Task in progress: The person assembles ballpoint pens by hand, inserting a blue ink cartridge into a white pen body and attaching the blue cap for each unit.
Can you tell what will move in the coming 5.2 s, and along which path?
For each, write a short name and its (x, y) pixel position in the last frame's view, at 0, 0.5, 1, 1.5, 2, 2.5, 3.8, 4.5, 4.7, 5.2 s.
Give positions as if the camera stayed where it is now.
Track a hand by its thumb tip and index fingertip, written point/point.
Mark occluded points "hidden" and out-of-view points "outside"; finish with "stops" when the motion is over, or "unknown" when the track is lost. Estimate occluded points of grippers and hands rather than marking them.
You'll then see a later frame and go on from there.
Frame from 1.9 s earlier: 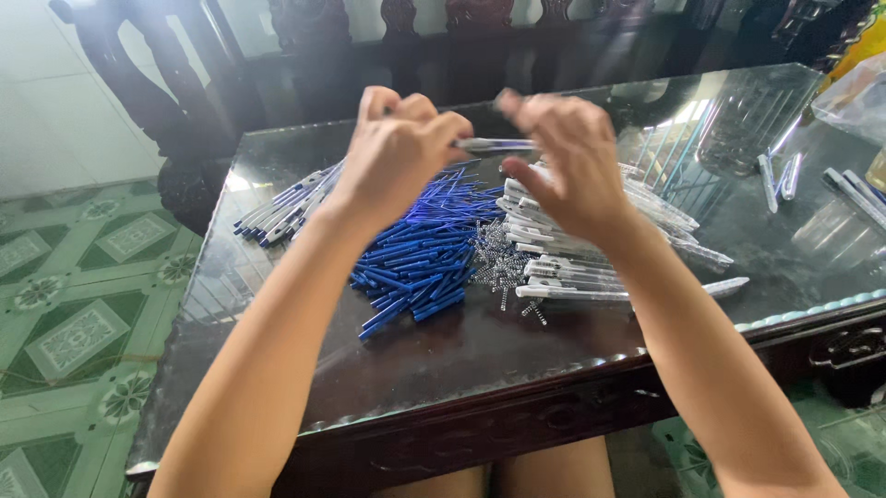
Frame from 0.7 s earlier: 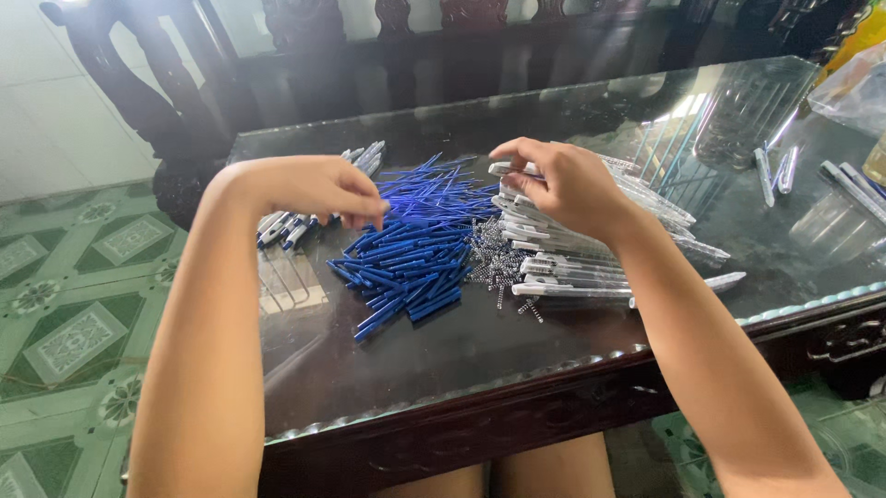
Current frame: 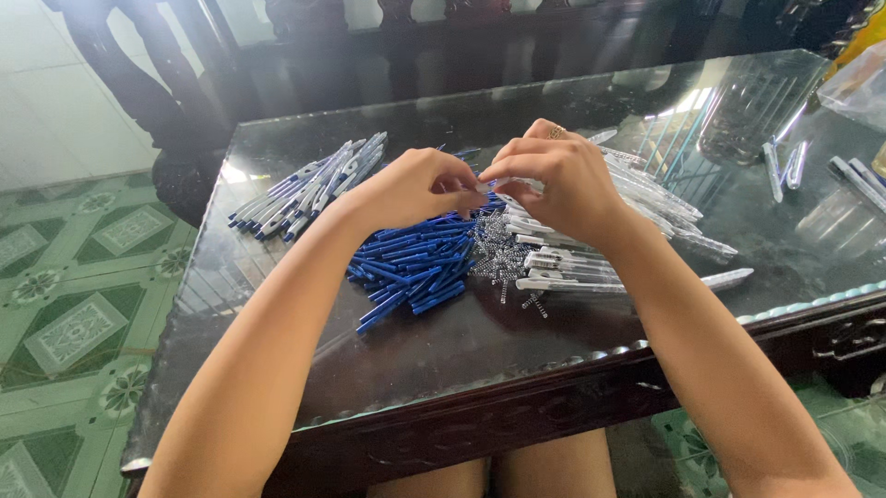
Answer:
white pen body: (556, 158) (564, 177) (549, 186) (569, 160) (594, 155) hidden hidden hidden hidden hidden
white pen body: hidden hidden hidden hidden hidden (309, 180) (515, 185) (540, 179) (541, 184) (569, 155)
left hand: (483, 201)/(485, 201) (399, 171)/(404, 170) (437, 182)/(445, 177) (362, 170)/(349, 158) (348, 197)/(325, 185) (332, 190)/(323, 181) (455, 179)/(429, 212) (449, 178)/(436, 173) (436, 183)/(438, 188) (371, 175)/(356, 167)
right hand: (495, 186)/(490, 181) (524, 207)/(505, 201) (495, 202)/(498, 201) (528, 172)/(516, 154) (570, 155)/(550, 142) (555, 144)/(549, 131) (473, 190)/(453, 177) (503, 177)/(469, 165) (506, 195)/(481, 184) (530, 195)/(509, 200)

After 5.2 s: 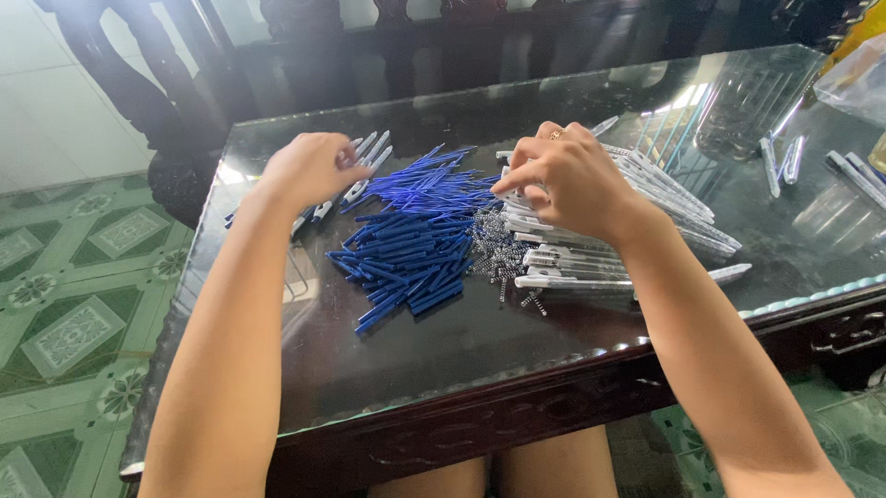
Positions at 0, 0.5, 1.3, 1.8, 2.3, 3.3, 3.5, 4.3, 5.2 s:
white pen body: (565, 152) (598, 147) (603, 148) hidden hidden hidden hidden hidden hidden
white pen body: hidden hidden (298, 152) (496, 139) (504, 159) (555, 165) (550, 170) (561, 167) (607, 148)
blue ink cartridge: hidden hidden hidden hidden hidden (456, 145) (442, 160) (392, 156) hidden
left hand: (367, 174)/(352, 166) (347, 192)/(331, 192) (314, 153)/(312, 140) (463, 146)/(441, 142) (472, 166)/(442, 170) (417, 197)/(390, 198) (442, 174)/(443, 178) (380, 156)/(383, 171) (333, 196)/(314, 188)
right hand: (526, 192)/(505, 198) (596, 150)/(555, 128) (566, 145)/(548, 122) (504, 150)/(497, 146) (496, 161)/(491, 161) (520, 169)/(480, 150) (511, 174)/(476, 160) (531, 185)/(491, 187) (582, 156)/(558, 123)

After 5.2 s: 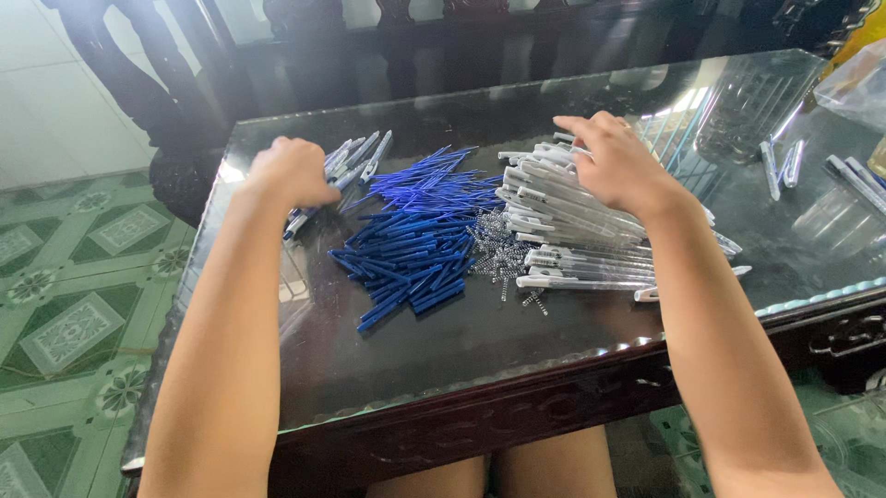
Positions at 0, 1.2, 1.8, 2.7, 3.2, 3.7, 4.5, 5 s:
white pen body: hidden (516, 147) (523, 163) (549, 145) (559, 164) (586, 136) (609, 149) hidden
left hand: (335, 194)/(315, 186) (463, 147)/(463, 153) (430, 128)/(423, 167) (469, 192)/(467, 201) (390, 190)/(387, 189) (350, 171)/(336, 161) (355, 179)/(349, 182) (343, 166)/(341, 148)
right hand: (582, 158)/(558, 124) (504, 153)/(516, 169) (506, 176)/(468, 142) (498, 174)/(484, 171) (525, 194)/(509, 191) (595, 144)/(554, 124) (575, 150)/(560, 129) (567, 145)/(551, 134)

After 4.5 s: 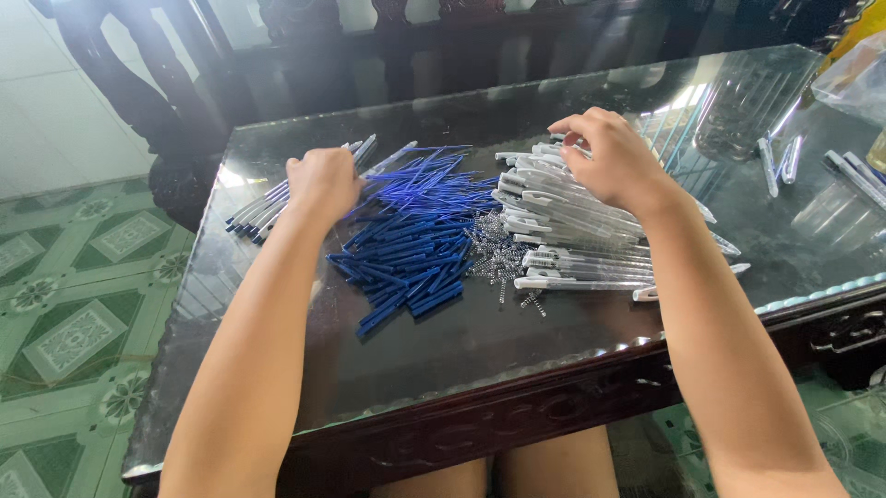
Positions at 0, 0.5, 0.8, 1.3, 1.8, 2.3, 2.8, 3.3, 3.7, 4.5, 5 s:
white pen body: (374, 169) (363, 160) (431, 117) (502, 154) (512, 160) (528, 172) (524, 182) (555, 176) (544, 184) (579, 148) (603, 150)
blue ink cartridge: hidden hidden hidden hidden hidden hidden hidden (485, 163) (459, 177) hidden hidden
left hand: (351, 183)/(346, 186) (339, 171)/(337, 153) (410, 115)/(406, 109) (472, 147)/(466, 152) (463, 166)/(450, 192) (436, 167)/(429, 174) (460, 173)/(452, 193) (405, 201)/(394, 218) (453, 191)/(457, 197) (333, 188)/(306, 187) (319, 202)/(296, 199)
right hand: (570, 151)/(555, 130) (561, 146)/(546, 135) (505, 145)/(514, 86) (497, 151)/(497, 158) (488, 172)/(482, 153) (502, 175)/(467, 159) (485, 192)/(463, 179) (519, 174)/(488, 168) (505, 200)/(471, 185) (534, 182)/(509, 190) (592, 156)/(560, 128)

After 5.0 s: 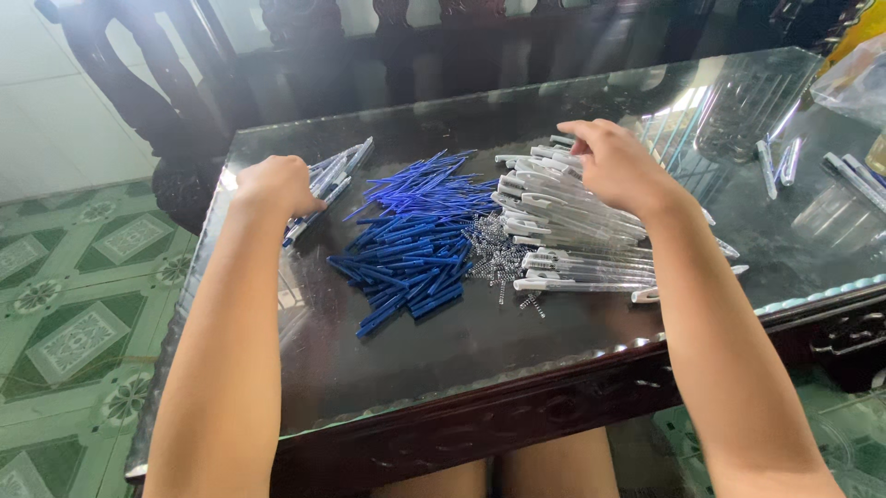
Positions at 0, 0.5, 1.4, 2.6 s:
white pen body: hidden (287, 189) (515, 156) (557, 163)
left hand: (323, 204)/(300, 201) (309, 193)/(292, 190) (461, 147)/(441, 167) (390, 224)/(369, 237)
right hand: (593, 158)/(561, 130) (568, 149)/(555, 124) (513, 151)/(522, 169) (527, 159)/(492, 146)

